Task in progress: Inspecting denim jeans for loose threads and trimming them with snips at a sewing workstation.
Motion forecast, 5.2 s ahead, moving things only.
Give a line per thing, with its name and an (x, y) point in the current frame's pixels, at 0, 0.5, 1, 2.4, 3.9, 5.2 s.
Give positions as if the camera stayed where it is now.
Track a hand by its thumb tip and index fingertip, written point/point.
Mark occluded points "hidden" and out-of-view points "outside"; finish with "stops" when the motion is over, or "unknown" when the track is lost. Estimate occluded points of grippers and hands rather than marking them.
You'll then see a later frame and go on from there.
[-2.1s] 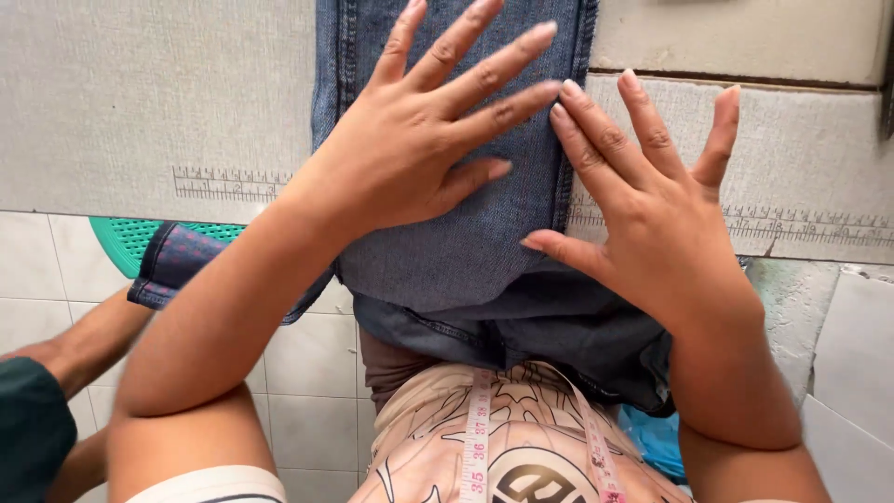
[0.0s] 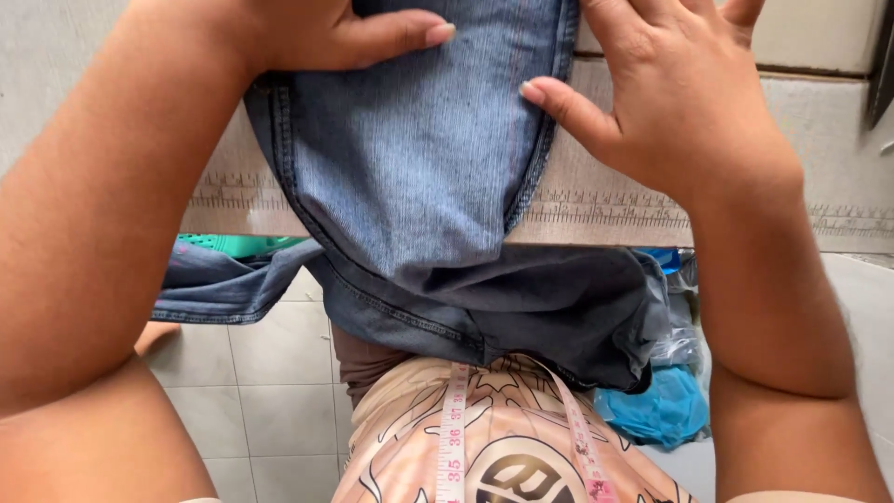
blue denim jeans: (426, 196) (414, 216) (421, 196) (390, 264) (403, 240) (424, 200)

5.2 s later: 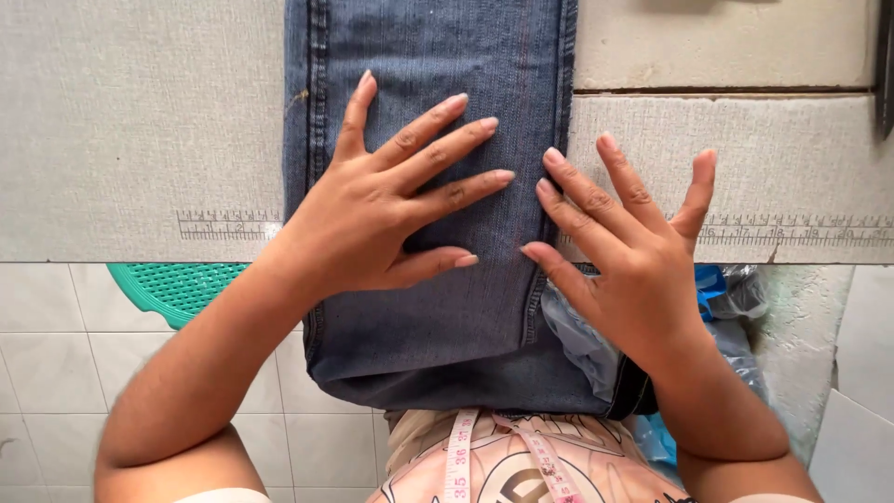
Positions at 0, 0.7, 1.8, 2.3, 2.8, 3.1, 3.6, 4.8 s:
blue denim jeans: (447, 231) (444, 245) (435, 225) (428, 237) (424, 223) (413, 228) (434, 247) (427, 222)
left hand: (481, 256)/(512, 174) (473, 201)/(505, 112) unknown
right hand: (525, 240)/(536, 192) (522, 184)/(538, 135) (537, 99)/(544, 41) (533, 218)/(540, 144) (538, 228)/(536, 157) (537, 228)/(534, 155) (537, 230)/(521, 162) (533, 153)/(520, 79)

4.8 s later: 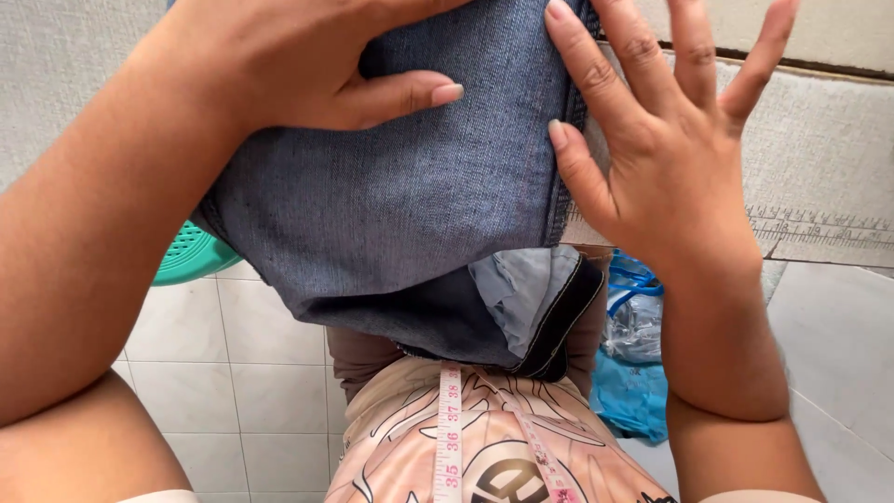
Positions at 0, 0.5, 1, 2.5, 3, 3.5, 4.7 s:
blue denim jeans: (412, 189) (399, 176) (408, 172) (400, 160) (409, 142) (395, 145) (280, 115)
right hand: (552, 115)/(551, 14) (580, 59)/outside (539, 161)/(555, 62) (528, 125)/(566, 23) (534, 62)/outside (538, 198)/(557, 111) (541, 219)/(558, 131)

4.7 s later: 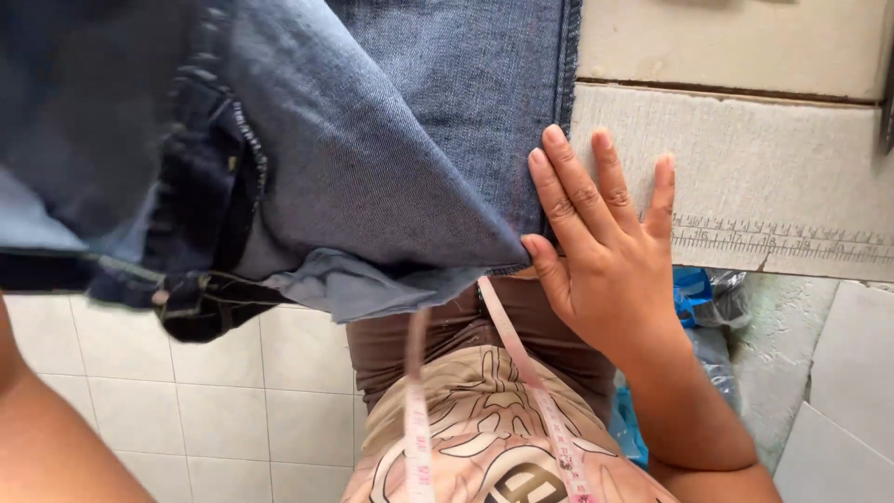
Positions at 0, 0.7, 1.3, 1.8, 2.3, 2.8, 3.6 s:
blue denim jeans: (307, 154) (280, 107) (248, 113) (323, 145) (323, 172) (285, 160) (327, 204)
left hand: (112, 126)/(115, 89) (470, 162)/(497, 91) (465, 126)/(490, 47) unknown
right hand: (524, 236)/(534, 160) (527, 227)/(538, 150) (521, 190)/(539, 108) (534, 138)/(546, 49) (535, 116)/(549, 19) (543, 127)/(550, 41) (530, 203)/(542, 123)

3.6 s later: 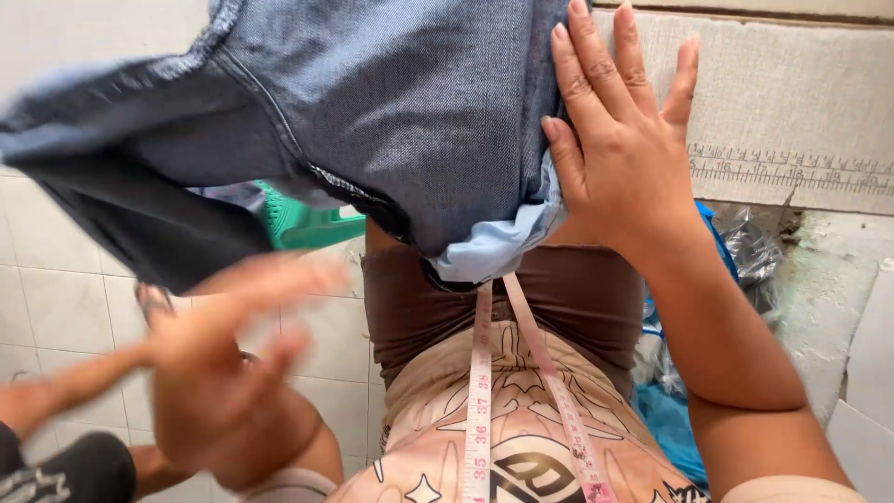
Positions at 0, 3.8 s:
blue denim jeans: (349, 119) outside
left hand: (305, 320)/(331, 277) (445, 245)/(499, 220)
right hand: (545, 120)/(558, 35) outside

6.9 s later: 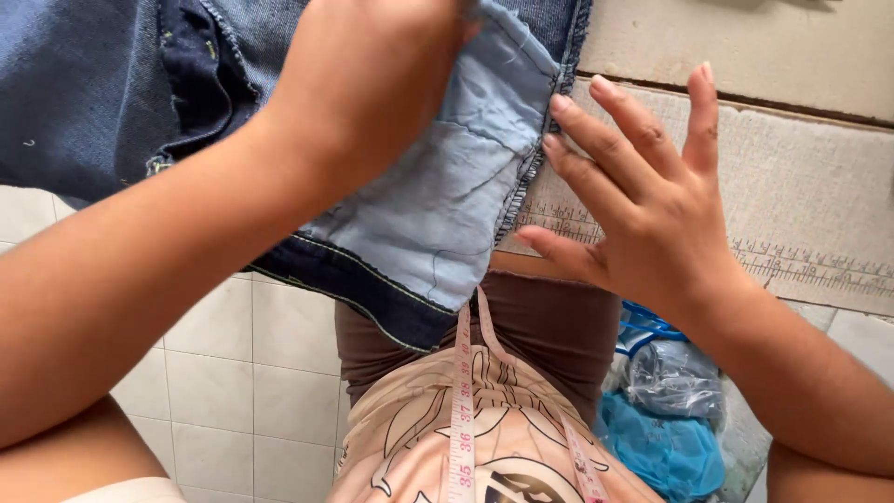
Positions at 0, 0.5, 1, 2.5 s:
blue denim jeans: (265, 98) (282, 134) (275, 143) (256, 78)
right hand: (508, 232)/(550, 155) (498, 269)/(538, 127) (498, 281)/(543, 136) (517, 279)/(555, 135)

